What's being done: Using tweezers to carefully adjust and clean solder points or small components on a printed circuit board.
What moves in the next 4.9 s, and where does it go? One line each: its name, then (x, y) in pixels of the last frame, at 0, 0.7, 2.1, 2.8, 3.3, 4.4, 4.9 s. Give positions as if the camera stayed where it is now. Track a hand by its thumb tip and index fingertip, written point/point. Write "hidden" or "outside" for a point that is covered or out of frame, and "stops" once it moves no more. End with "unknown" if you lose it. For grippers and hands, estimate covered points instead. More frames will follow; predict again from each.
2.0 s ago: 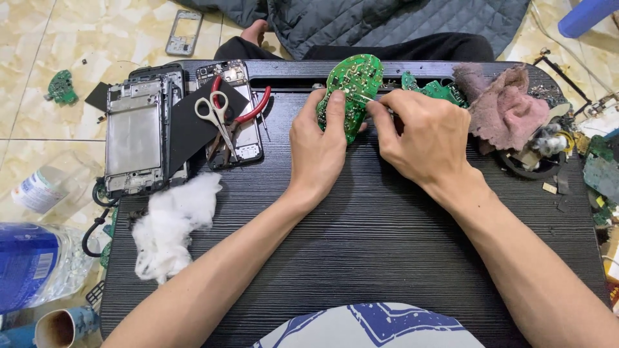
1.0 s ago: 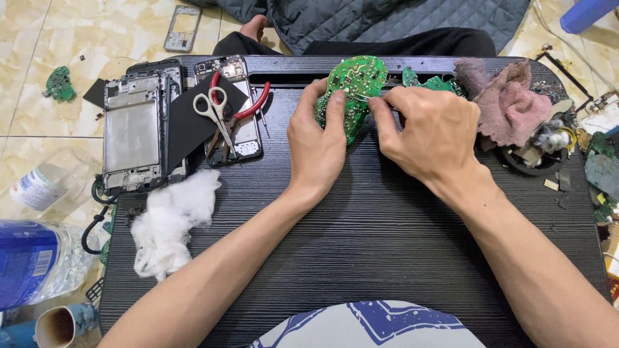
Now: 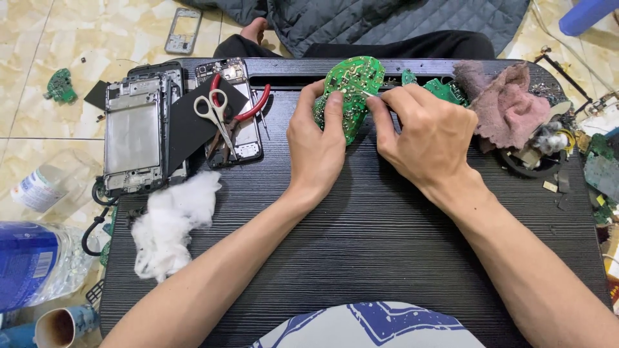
metal tweezers: (371, 97) (373, 101) (378, 81) (417, 90) (397, 113) stops
left hand: (337, 98)/(334, 85) (346, 99)/(350, 87) (325, 96)/(323, 83) (322, 96)/(321, 86) (325, 96)/(323, 87) stops
right hand: (373, 98)/(382, 104) (383, 102)/(390, 109) (388, 99)/(375, 91) (397, 89)/(384, 85) (370, 116)/(380, 107) (364, 116)/(376, 110) (368, 112)/(379, 110)

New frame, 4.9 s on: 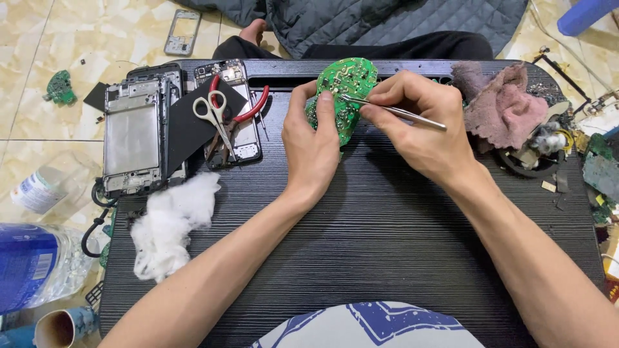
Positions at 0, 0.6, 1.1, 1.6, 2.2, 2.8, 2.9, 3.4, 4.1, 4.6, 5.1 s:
metal tweezers: (395, 111) (404, 106) (387, 100) (397, 113) (393, 122) (389, 125) (398, 117) (383, 133) (391, 122) (373, 136) (389, 120)
left hand: (327, 98)/(326, 88) (329, 97)/(328, 88) (333, 97)/(333, 86) (329, 97)/(329, 90) (337, 100)/(332, 91) (336, 102)/(332, 92) (340, 101)/(335, 90) (335, 102)/(329, 94) (334, 105)/(332, 94) (331, 110)/(327, 100) (331, 102)/(326, 94)
right hand: (367, 113)/(378, 110) (382, 102)/(393, 103) (393, 94)/(394, 100) (370, 113)/(382, 110) (369, 117)/(379, 113) (366, 114)/(381, 122) (373, 109)/(384, 116) (360, 114)/(371, 122) (365, 105)/(381, 118) (349, 107)/(361, 127) (357, 107)/(372, 108)

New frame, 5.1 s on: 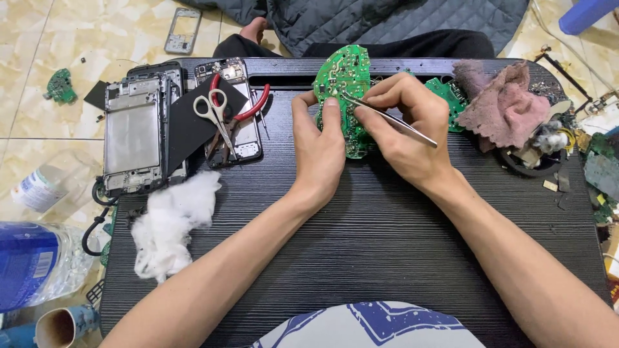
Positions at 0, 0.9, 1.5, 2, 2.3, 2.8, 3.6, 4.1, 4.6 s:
green and tan circuit board: (345, 100) (351, 101) (350, 104) (350, 101) (351, 103) (353, 106) stops
metal tweezers: (390, 119) (410, 103) (408, 106) (414, 101) (413, 101) (412, 102) (421, 99) stops
left hand: (331, 101)/(326, 93) (341, 99)/(351, 97) (341, 99)/(349, 97) (341, 98)/(348, 96) (342, 99)/(347, 97) (344, 102)/(347, 100) (349, 102)/(356, 103) (349, 103)/(352, 102) (348, 102)/(355, 94)
right hand: (357, 106)/(373, 107) (376, 109)/(390, 97) (375, 109)/(387, 101) (379, 102)/(395, 95) (375, 102)/(389, 97) (377, 109)/(392, 104) (382, 107)/(394, 99) (384, 106)/(395, 99) (378, 105)/(393, 102)

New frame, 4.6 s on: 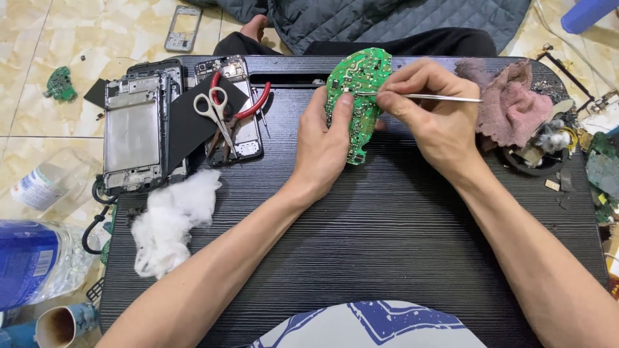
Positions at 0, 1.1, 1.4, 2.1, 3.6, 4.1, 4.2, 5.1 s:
green and tan circuit board: (357, 103) (348, 108) (348, 101) (362, 91) (373, 90) (373, 90) (371, 89) (357, 88)
metal tweezers: (420, 96) (416, 90) (422, 82) (436, 79) (428, 98) (430, 104) (428, 104) (435, 108)
left hand: (349, 99)/(355, 92) (331, 97)/(340, 90) (337, 96)/(340, 82) (370, 108)/(362, 73) (371, 110)/(372, 71) (368, 106)/(375, 75) (361, 101)/(376, 82) (354, 110)/(356, 83)
right hand: (380, 102)/(395, 100) (380, 81)/(391, 86) (389, 84)/(398, 77) (415, 75)/(409, 50) (383, 93)/(404, 72) (387, 90)/(405, 74) (388, 88)/(405, 76) (401, 83)/(407, 76)

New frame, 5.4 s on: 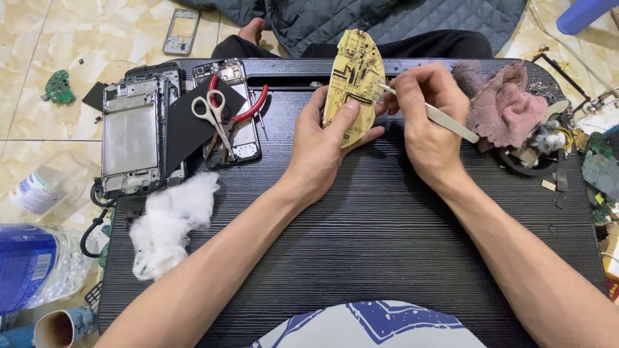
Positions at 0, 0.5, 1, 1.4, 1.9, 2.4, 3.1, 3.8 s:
green and tan circuit board: (354, 89) (359, 87) (362, 88) (360, 89) (364, 93) (367, 94) (365, 98) (364, 102)
metal tweezers: (428, 112) (423, 110) (419, 112) (417, 109) (429, 103) (431, 98) (431, 102) (430, 103)
left hand: (354, 103)/(354, 85) (350, 97)/(360, 85) (342, 92)/(362, 86) (333, 90)/(357, 86) (338, 92)/(361, 88) (344, 93)/(369, 90) (347, 99)/(363, 89) (349, 104)/(366, 93)
right hand: (399, 82)/(397, 85) (382, 102)/(390, 90) (378, 103)/(386, 91) (376, 104)/(392, 100) (386, 96)/(397, 101) (400, 87)/(408, 92) (391, 94)/(407, 96) (386, 97)/(402, 101)

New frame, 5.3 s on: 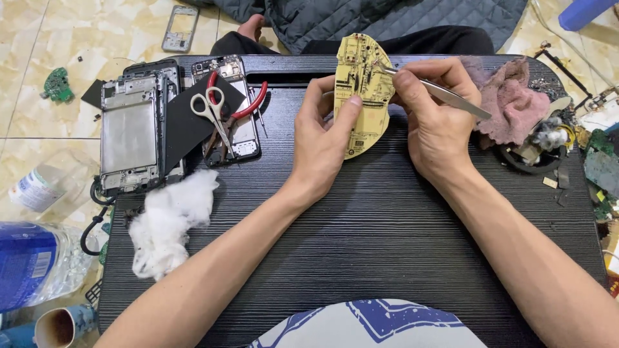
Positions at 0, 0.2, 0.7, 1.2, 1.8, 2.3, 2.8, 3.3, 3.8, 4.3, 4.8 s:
green and tan circuit board: (362, 96) (360, 96) (361, 89) (353, 98) (337, 90) (346, 95) (349, 101) (345, 98) (342, 98) (346, 93) (346, 92)
metal tweezers: (438, 92) (436, 91) (440, 88) (438, 81) (395, 83) (381, 84) (377, 89) (376, 94) (390, 99) (373, 89) (370, 89)
left hand: (357, 102)/(348, 81) (357, 104)/(349, 84) (379, 114)/(347, 83) (326, 91)/(352, 85) (337, 93)/(343, 79) (345, 98)/(347, 85) (350, 102)/(352, 95) (340, 94)/(344, 88) (325, 92)/(329, 80) (345, 96)/(347, 84) (349, 99)/(355, 87)
right hand: (402, 80)/(415, 75) (401, 80)/(412, 74) (414, 75)/(422, 74) (403, 73)/(401, 63) (391, 96)/(387, 57) (388, 84)/(378, 78) (380, 86)/(371, 80) (381, 96)/(375, 92) (377, 97)/(375, 97) (382, 85)/(371, 84) (380, 89)/(372, 79)

